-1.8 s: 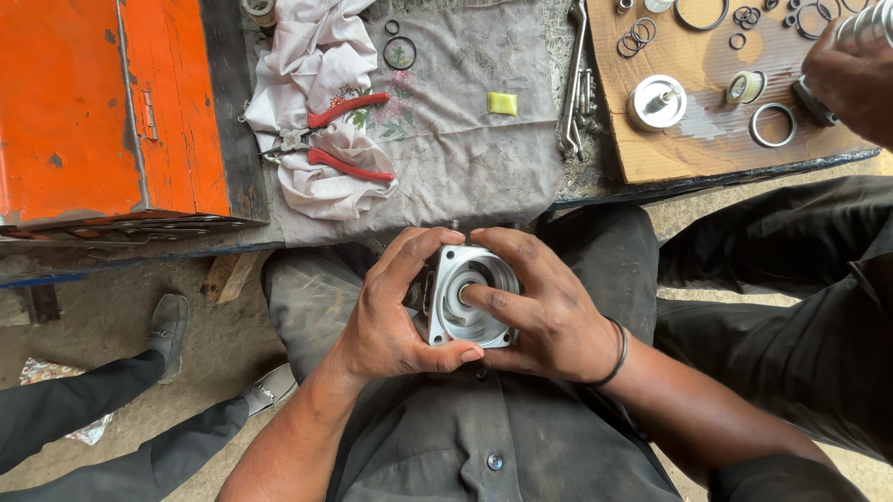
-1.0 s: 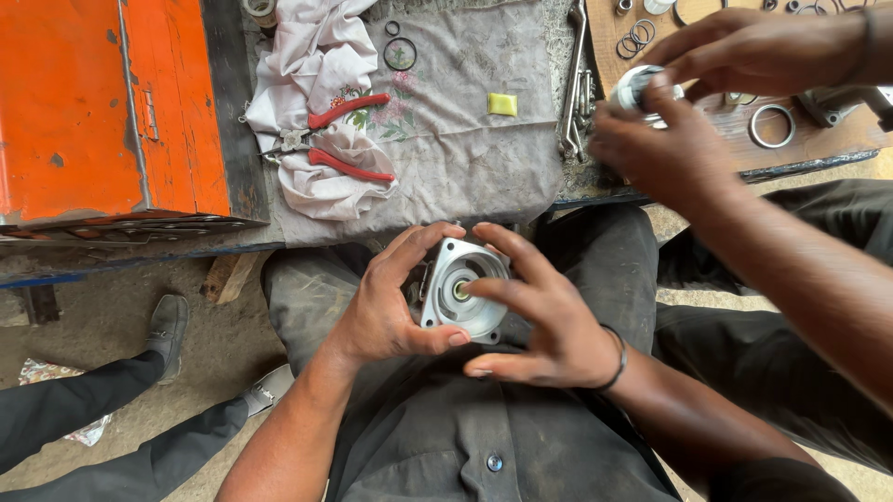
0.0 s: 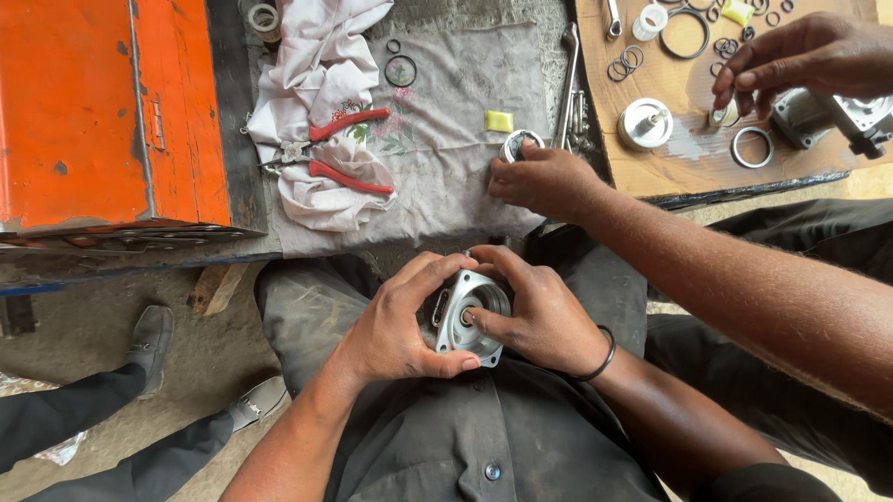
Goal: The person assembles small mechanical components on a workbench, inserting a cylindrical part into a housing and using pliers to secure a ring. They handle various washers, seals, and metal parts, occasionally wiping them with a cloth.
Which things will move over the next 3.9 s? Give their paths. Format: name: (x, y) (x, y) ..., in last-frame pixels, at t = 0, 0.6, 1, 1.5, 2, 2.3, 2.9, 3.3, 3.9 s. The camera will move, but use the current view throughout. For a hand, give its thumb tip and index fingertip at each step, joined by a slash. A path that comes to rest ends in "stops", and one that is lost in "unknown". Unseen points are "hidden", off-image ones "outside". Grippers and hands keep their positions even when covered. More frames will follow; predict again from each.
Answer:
square aluminium housing: (467, 318) (451, 264) (477, 259) (500, 224) (435, 163) (436, 161) (421, 149) stops
white cloth rag: (320, 112) (320, 112) (320, 112) (320, 112) (320, 112) (320, 112) (297, 68) (294, 71) (304, 61)
left hand: (477, 369)/(471, 262) (448, 299)/(435, 223) (440, 282)/(421, 208) (326, 213)/(331, 195) (383, 215)/(361, 181) (354, 207)/(324, 169) (328, 198)/(323, 188) (322, 195)/(315, 183) (338, 209)/(321, 190)
right hand: (474, 315)/(473, 250) (466, 315)/(476, 219) (458, 305)/(489, 202) (476, 260)/(521, 172) (420, 202)/(446, 110) (423, 202)/(439, 115) (340, 202)/(325, 183) (362, 216)/(352, 203) (419, 235)/(418, 230)

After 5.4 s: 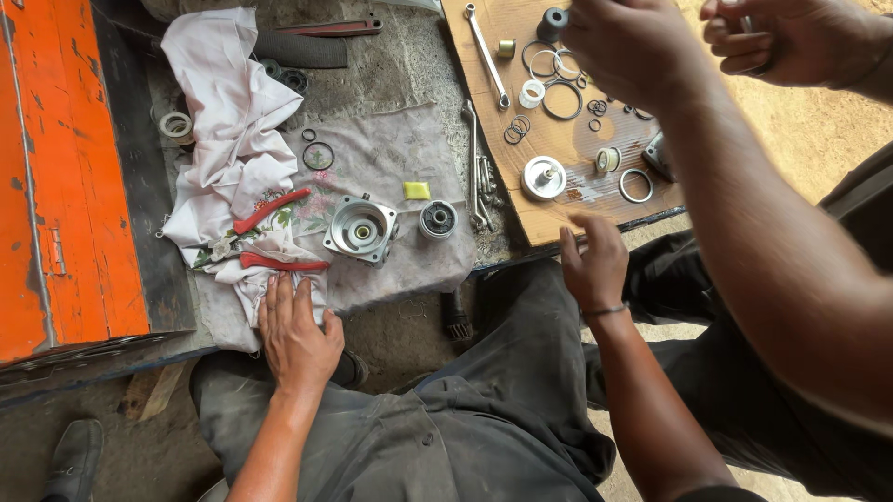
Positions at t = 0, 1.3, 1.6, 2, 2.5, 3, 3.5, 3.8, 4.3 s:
round metal piston with stem: (543, 177) (421, 257) (418, 258) (417, 257) (414, 262) stops
left hand: (327, 313)/(303, 281) (442, 274)/(425, 229) (433, 274)/(421, 230) (438, 273)/(412, 222) (432, 275)/(412, 231) (434, 276)/(420, 237) stops
right hand: (562, 231)/(572, 221) (576, 154)/(577, 150) (569, 150)/(572, 151) (564, 70)/(567, 65) (573, 62)/(573, 59) (569, 86)/(573, 82) (576, 89)/(576, 80) (568, 92)/(571, 89) (584, 72)/(585, 75)

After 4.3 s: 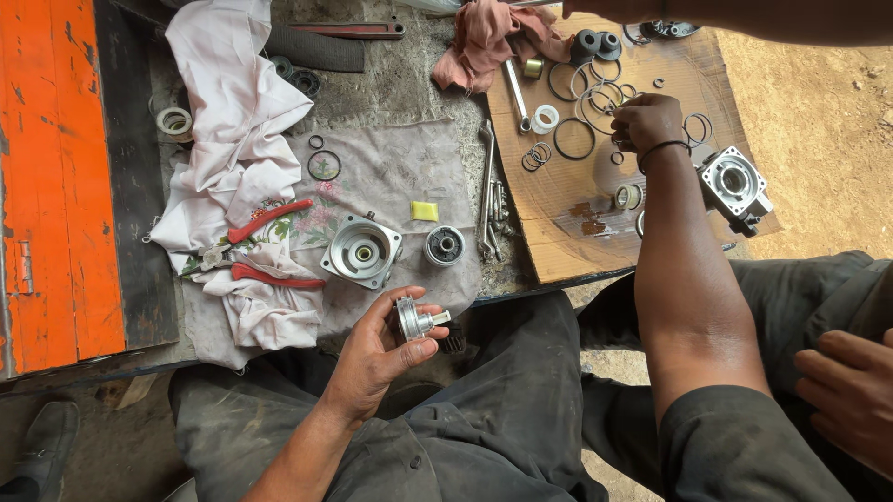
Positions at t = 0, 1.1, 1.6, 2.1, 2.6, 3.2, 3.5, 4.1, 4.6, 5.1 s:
round metal piston with stem: (414, 319) (402, 328) (400, 334) (413, 356) (412, 351) (417, 358) (359, 284) (375, 270) (352, 276) (352, 276)
large black O-ring: (573, 138) hidden (554, 272) (403, 394) (398, 389) (403, 391) (420, 363) (437, 307) (428, 263) (422, 260)
yellow grease packet: (424, 211) (424, 211) (424, 211) (424, 211) (424, 211) (424, 211) (424, 211) (424, 211) (420, 214) (406, 277)
left hand: (432, 346)/(423, 292) (410, 357)/(407, 309) (363, 329)/(387, 320) (365, 355)/(392, 352) (364, 360)/(389, 359) (376, 358)/(387, 364) (376, 305)/(337, 267) (383, 278)/(368, 249) (405, 224)/(405, 210) (393, 297)/(396, 292)
right hand: (615, 110)/(617, 113) (570, 162)/(573, 156) (576, 290)/(570, 280) (422, 395)/(414, 385) (415, 389)/(409, 377) (417, 383)/(417, 378) (434, 348)/(439, 346) (455, 293)/(458, 293) (445, 245)/(448, 242) (425, 302)/(419, 285)

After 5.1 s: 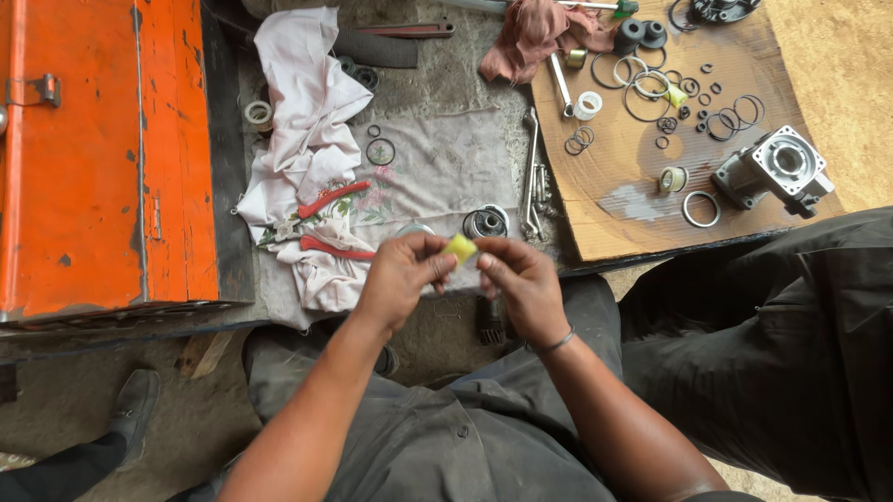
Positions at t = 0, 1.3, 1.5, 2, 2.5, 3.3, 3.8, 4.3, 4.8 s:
yellow grease packet: (460, 248) (422, 331) (430, 330) (424, 341) (419, 349) (414, 349) (416, 350) (409, 295) (409, 288)
left hand: (454, 255)/(456, 251) (412, 354)/(407, 346) (425, 359)/(418, 350) (421, 354)/(416, 362) (418, 358)/(409, 369) (411, 359)/(403, 368) (412, 358)/(408, 364) (407, 307)/(405, 307) (408, 300)/(408, 296)
right hand: (484, 259)/(478, 245) (443, 355)/(437, 327) (443, 349)/(434, 330) (438, 352)/(434, 358) (425, 363)/(440, 373) (417, 363)/(440, 370) (419, 361)/(438, 369) (421, 306)/(420, 301) (419, 295)/(411, 286)

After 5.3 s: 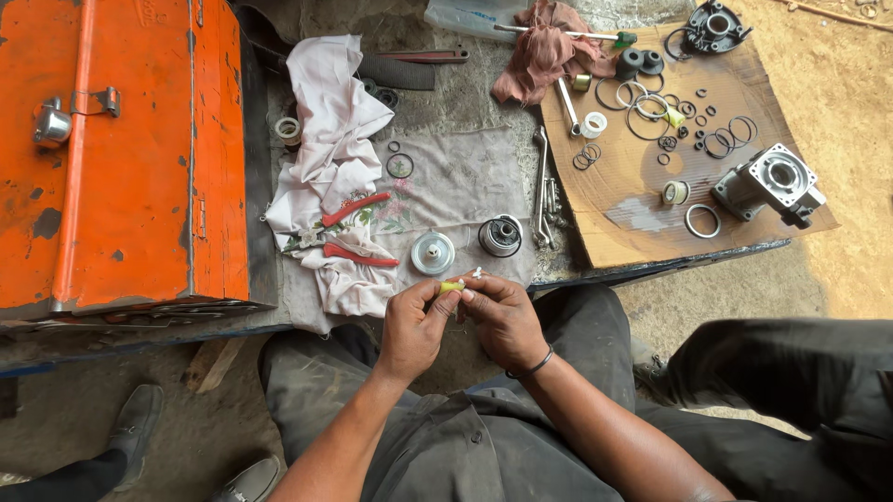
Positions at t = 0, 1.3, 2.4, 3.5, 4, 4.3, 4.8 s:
round metal piston with stem: (433, 252) (433, 252) (433, 252) (424, 245) (439, 253) (430, 255) (414, 258)
yellow grease packet: (451, 286) (439, 285) (456, 287) (378, 225) stops
left hand: (458, 292)/(463, 288) (446, 287)/(449, 295) (459, 288)/(447, 298) (440, 264)/(421, 237) (437, 260)/(433, 240) (459, 231)/(454, 220) (474, 226)/(471, 225)
right hand: (465, 294)/(452, 285) (460, 304)/(447, 282) (481, 285)/(475, 283) (481, 286)/(475, 282) (508, 271)/(517, 284) (522, 263)/(520, 269) (532, 250)/(521, 246)

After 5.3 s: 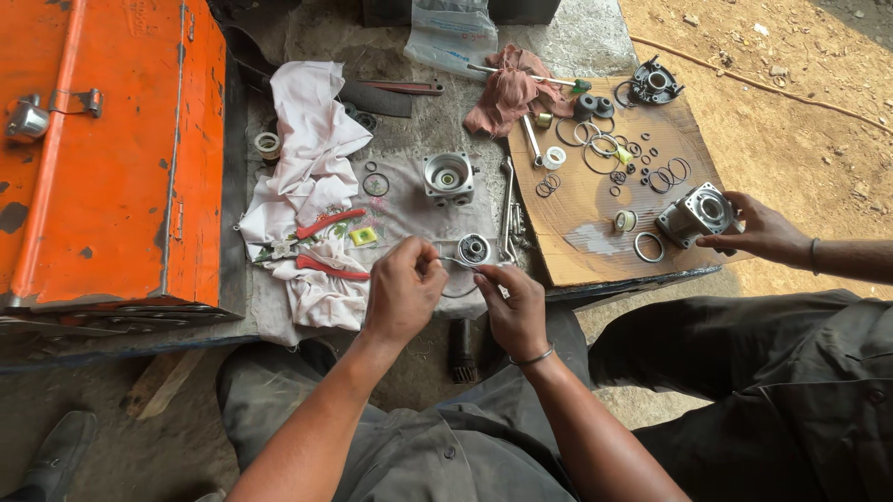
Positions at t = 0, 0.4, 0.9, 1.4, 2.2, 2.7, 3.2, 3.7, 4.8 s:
large black O-ring: (456, 276) (448, 293) (439, 296) (412, 294) (420, 303) (407, 296) (416, 313) (417, 307) (439, 295)
left hand: (438, 264)/(432, 263) (435, 282)/(430, 279) (430, 297)/(431, 281) (407, 292)/(408, 283) (415, 307)/(415, 299) (402, 298)/(408, 291) (409, 322)/(404, 303) (398, 314)/(394, 304) (406, 261)/(398, 257)
right hand: (475, 276)/(474, 267) (457, 286)/(458, 275) (452, 292)/(455, 286) (467, 283)/(453, 301) (443, 306)/(442, 295) (438, 296)/(435, 284) (437, 315)/(435, 308) (435, 305)/(433, 295) (458, 286)/(452, 282)

